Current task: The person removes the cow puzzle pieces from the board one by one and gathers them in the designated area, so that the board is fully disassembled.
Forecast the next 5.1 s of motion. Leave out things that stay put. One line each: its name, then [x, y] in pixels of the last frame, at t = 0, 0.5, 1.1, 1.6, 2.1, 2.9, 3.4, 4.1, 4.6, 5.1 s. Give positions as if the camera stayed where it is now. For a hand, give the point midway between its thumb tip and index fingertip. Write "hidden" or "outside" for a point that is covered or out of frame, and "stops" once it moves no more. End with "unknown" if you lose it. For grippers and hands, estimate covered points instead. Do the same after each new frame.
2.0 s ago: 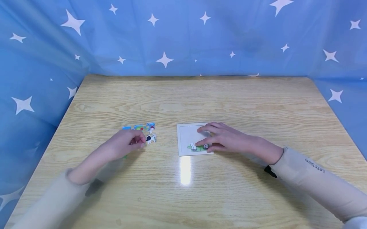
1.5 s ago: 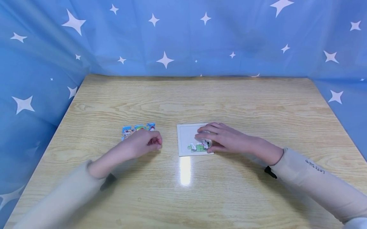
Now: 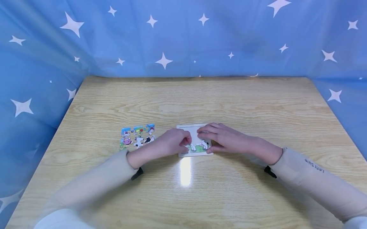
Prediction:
green edge puzzle piece with cow legs: [193, 148] [193, 149] [193, 148] [194, 148] [194, 149] [183, 149] [171, 149] [152, 152] [140, 152] [136, 156]
left hand: [193, 148] [196, 150] [195, 151] [195, 146] [197, 145] [185, 145] [172, 146] [154, 148] [142, 149] [138, 152]

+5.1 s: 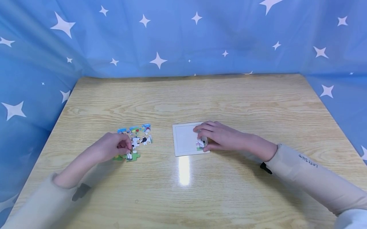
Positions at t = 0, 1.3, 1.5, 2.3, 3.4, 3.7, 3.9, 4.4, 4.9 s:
left hand: [134, 152] [152, 147] [160, 147] [182, 147] [194, 148] [197, 149] [198, 148] stops
right hand: [206, 146] [206, 147] [206, 146] [206, 144] [206, 139] stops

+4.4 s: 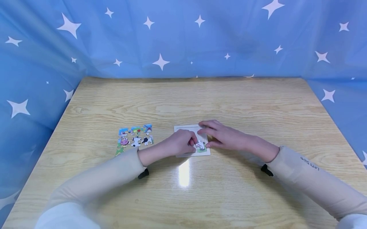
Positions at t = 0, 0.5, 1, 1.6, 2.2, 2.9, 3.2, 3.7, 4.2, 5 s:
corner puzzle piece with white cow body and grass: [201, 146] [201, 146] [201, 146] [202, 147] [197, 148] [179, 149] [172, 148] [162, 150] [154, 152] [149, 150]
left hand: [200, 149] [199, 147] [200, 147] [203, 147] [199, 145] [180, 144] [175, 144] [164, 147] [158, 148] [151, 148]

